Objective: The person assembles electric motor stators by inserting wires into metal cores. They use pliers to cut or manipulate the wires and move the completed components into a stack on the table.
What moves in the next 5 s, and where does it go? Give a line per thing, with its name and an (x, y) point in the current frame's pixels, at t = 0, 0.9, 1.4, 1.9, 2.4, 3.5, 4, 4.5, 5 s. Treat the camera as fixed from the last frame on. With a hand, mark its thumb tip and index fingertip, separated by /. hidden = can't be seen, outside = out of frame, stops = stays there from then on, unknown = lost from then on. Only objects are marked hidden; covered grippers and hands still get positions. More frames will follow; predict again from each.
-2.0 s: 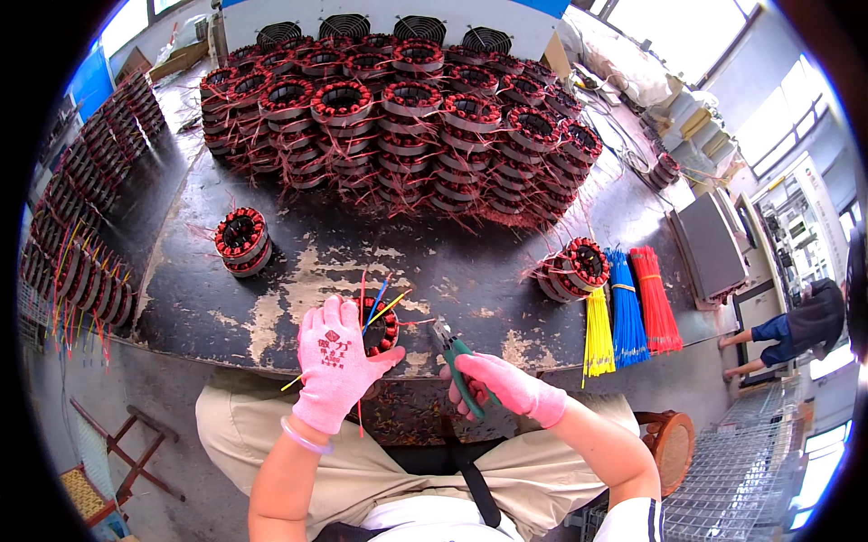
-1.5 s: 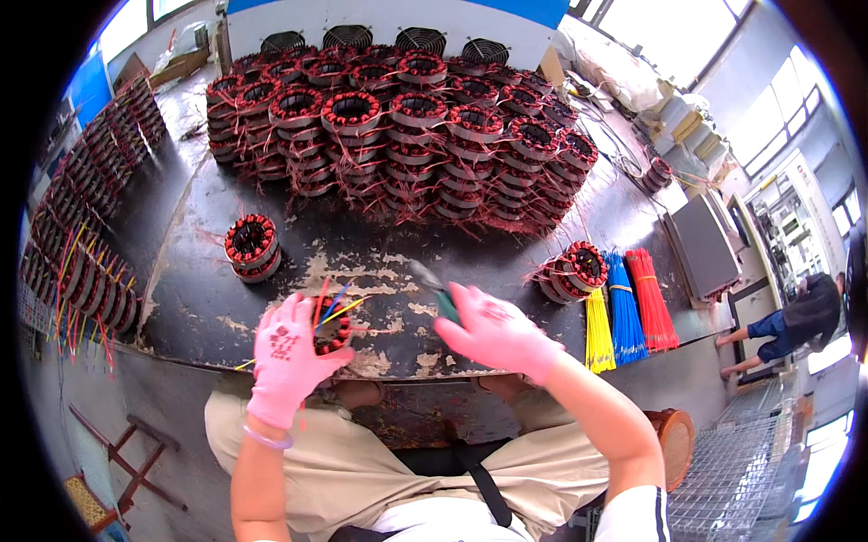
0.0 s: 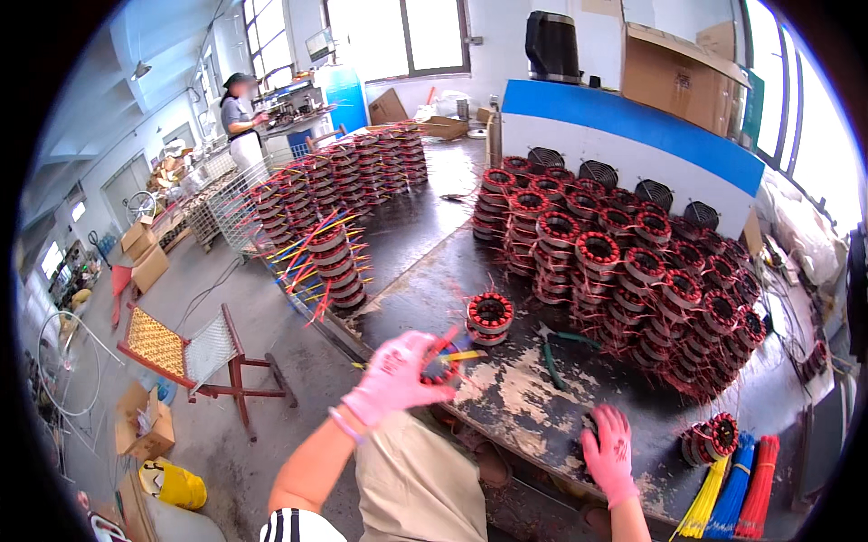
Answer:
stator with colored leads: (437, 364) (317, 227) (319, 225) (324, 225) (322, 214) stops
red-wound stator core: (490, 312) (490, 312) (490, 312) (490, 312) (495, 311) (602, 458) (593, 454) (589, 466) (605, 470)
yellow lead wire: hidden hidden hidden hidden hidden hidden hidden (680, 516) (565, 452)
left hand: (451, 393)/(435, 343) (333, 230)/(312, 211) (334, 231)/(313, 208) (333, 223)/(319, 209) (495, 334)/(498, 306) (584, 488)/(607, 456) (576, 480)/(597, 465) (564, 495)/(593, 479) (591, 475)/(610, 470)
right hand: (585, 436)/(595, 413) (582, 449)/(592, 426) (581, 449)/(592, 424) (584, 447)/(595, 423) (577, 442)/(590, 420) (610, 486)/(620, 469) (625, 497)/(634, 492) outside (624, 495)/(631, 485)

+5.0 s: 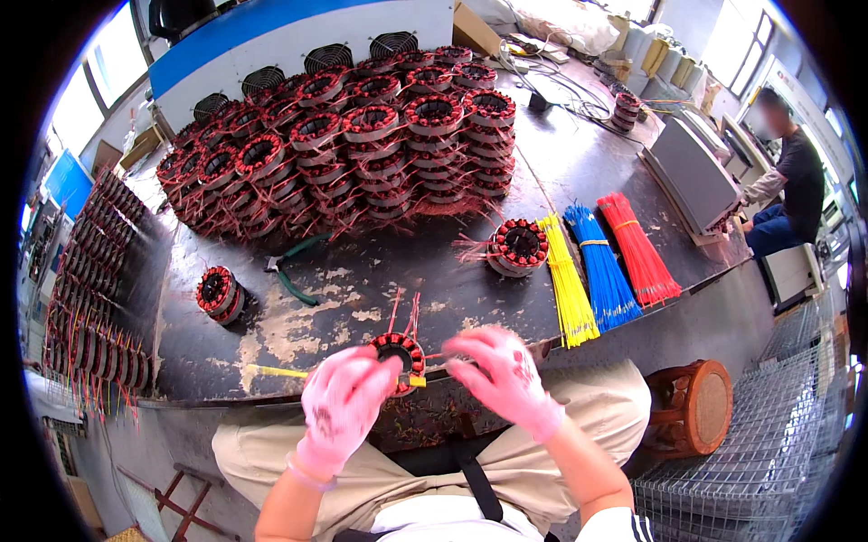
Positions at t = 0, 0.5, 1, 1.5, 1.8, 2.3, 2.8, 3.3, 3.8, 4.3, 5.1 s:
red-wound stator core: (395, 363) (401, 373) (402, 372) (404, 375) (404, 377) (408, 374) hidden hidden hidden hidden hidden
yellow lead wire: (332, 377) (368, 363) (372, 361) (375, 363) (369, 363) (375, 366) (384, 359) stops
left hand: (389, 375)/(395, 362) (400, 351)/(410, 334) (404, 344)/(413, 325) (415, 347)/(417, 332) (417, 354)/(421, 342) (432, 357)/(429, 343) (434, 359)/(432, 350) stops
right hand: (452, 365)/(452, 350) (438, 382)/(446, 375) (416, 341)/(419, 346) (447, 349)/(443, 344) (451, 351)/(448, 340) (447, 342)/(442, 331) (451, 359)/(447, 327) (455, 355)/(451, 344) (448, 360)/(452, 335) (452, 359)/(451, 345) (462, 370)/(453, 347)

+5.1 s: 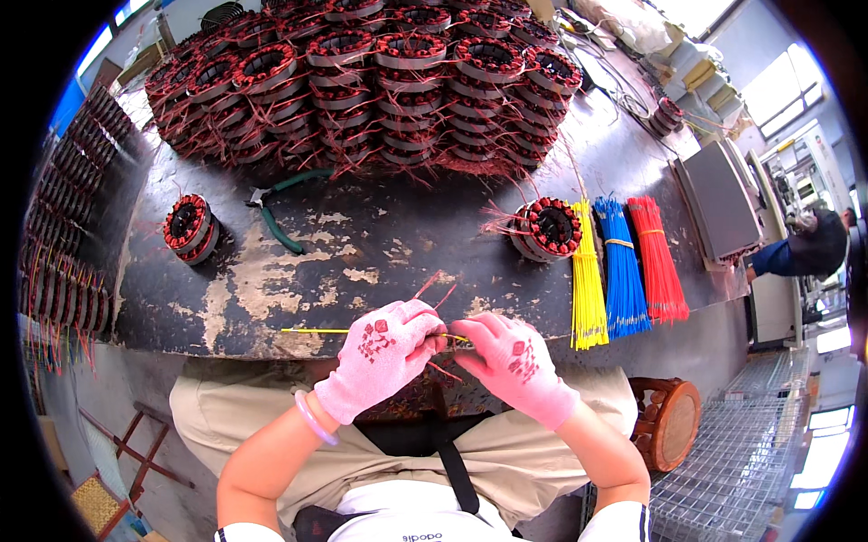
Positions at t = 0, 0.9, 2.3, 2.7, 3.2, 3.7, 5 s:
yellow lead wire: (372, 333) (348, 326) (337, 332) stops
blue lead wire: hidden hidden hidden hidden hidden (619, 282) (430, 330)
left hand: (430, 344)/(435, 331) (407, 340)/(410, 329) (373, 322)/(384, 306) (377, 309)/(384, 291) (369, 305)/(377, 286) (375, 305)/(380, 289) (463, 382)/(482, 365)
right hand: (461, 354)/(458, 328) (427, 338)/(431, 324) (435, 348)/(407, 331) (461, 339)/(454, 317) (621, 318)/(616, 343) (633, 312)/(638, 318) (533, 401)/(549, 393)

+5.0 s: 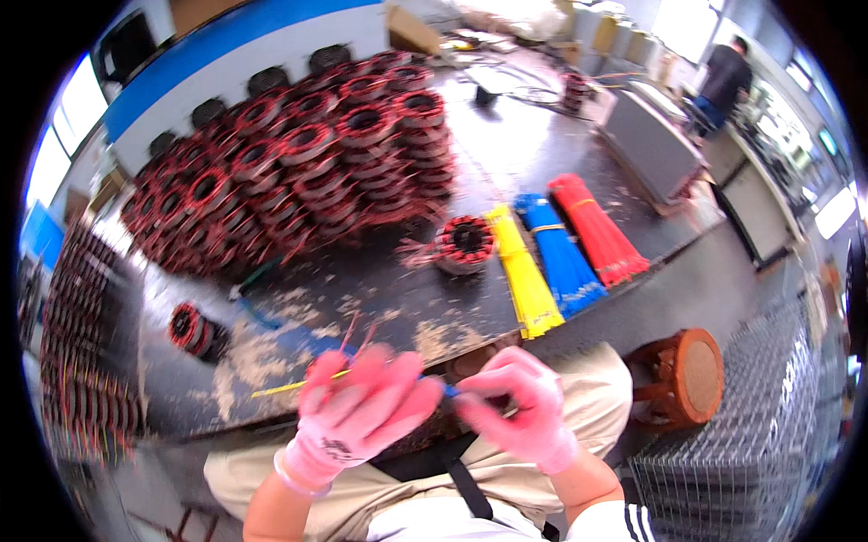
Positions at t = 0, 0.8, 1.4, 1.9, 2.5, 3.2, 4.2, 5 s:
blue lead wire: (355, 355) (317, 373) (313, 380) (323, 376) (323, 376) (321, 376) (323, 377) (331, 379)
left hand: (402, 392)/(402, 371) (350, 358)/(352, 343) (371, 367)/(370, 354) (379, 369)/(373, 357) (380, 372)/(375, 360) (381, 370)/(375, 360) (385, 371)/(378, 361) (394, 380)/(388, 370)
right hand: (469, 393)/(475, 381) (383, 357)/(382, 349) (390, 354)/(385, 344) (392, 350)/(394, 335) (400, 365)/(399, 368) (394, 364)/(394, 347) (399, 366)/(400, 352) (404, 363)/(415, 368)

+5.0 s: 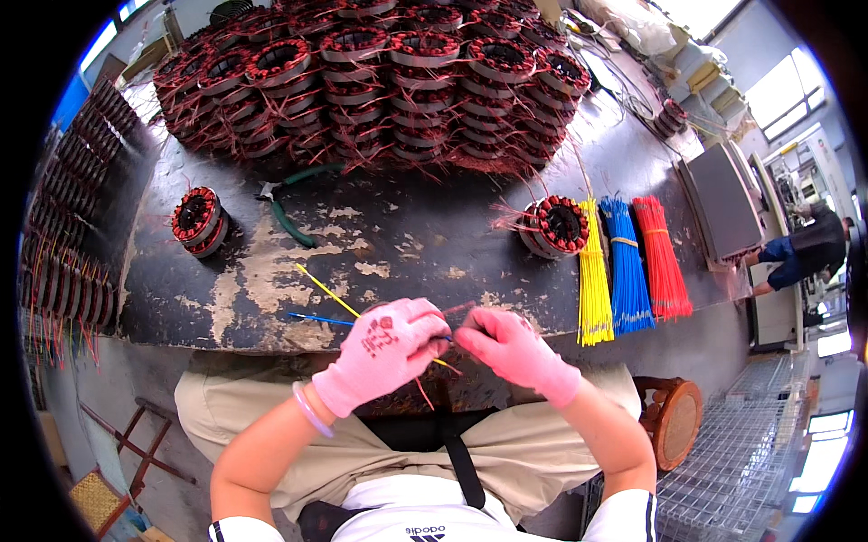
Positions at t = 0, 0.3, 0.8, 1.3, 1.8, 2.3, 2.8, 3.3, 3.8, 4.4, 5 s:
blue lead wire: (370, 327) (365, 327) (364, 327) (363, 326) (361, 326) (346, 326) (343, 324) (342, 318) (359, 317) stops
red lead wire: hidden hidden hidden hidden hidden hidden hidden (662, 281) (398, 377) (358, 327) (343, 322)
left hand: (443, 347)/(440, 334) (432, 340)/(432, 332) (432, 340)/(431, 330) (430, 339)/(431, 329) (433, 339)/(429, 326) (386, 310)/(404, 294) (392, 311)/(406, 289) (388, 309)/(401, 288) (451, 370)/(478, 370) (403, 299)/(406, 279) (414, 315)/(416, 304)
right hand: (459, 332)/(466, 340) (515, 338)/(525, 352) (448, 341)/(451, 334) (450, 343)/(455, 331) (455, 346)/(440, 322) (454, 333)/(417, 318) (655, 306)/(650, 325) (682, 320)/(666, 333) (531, 395)/(521, 399) (422, 307)/(420, 299) (443, 308)/(440, 295)

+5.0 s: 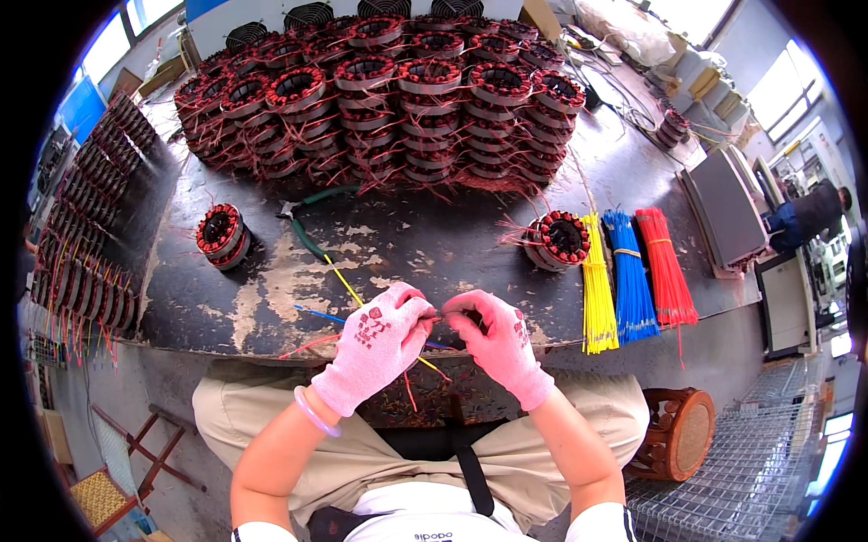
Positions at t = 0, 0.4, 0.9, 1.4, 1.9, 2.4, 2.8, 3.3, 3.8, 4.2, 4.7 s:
left hand: (425, 326)/(427, 315) (441, 333)/(436, 323) (437, 335)/(437, 325) (442, 337)/(438, 328) (441, 342)/(437, 332) (439, 343)/(442, 331) (440, 346)/(442, 336) (441, 348)/(443, 337) (423, 343)/(426, 336) stops
right hand: (452, 319)/(449, 307) (450, 312)/(446, 312) (450, 336)/(449, 319) (451, 332)/(451, 325) (451, 338)/(451, 349) (454, 325)/(455, 343) (458, 339)/(452, 352) (454, 337)/(454, 349) (457, 350)/(447, 324) (451, 343)/(449, 317) (461, 350)/(461, 338)

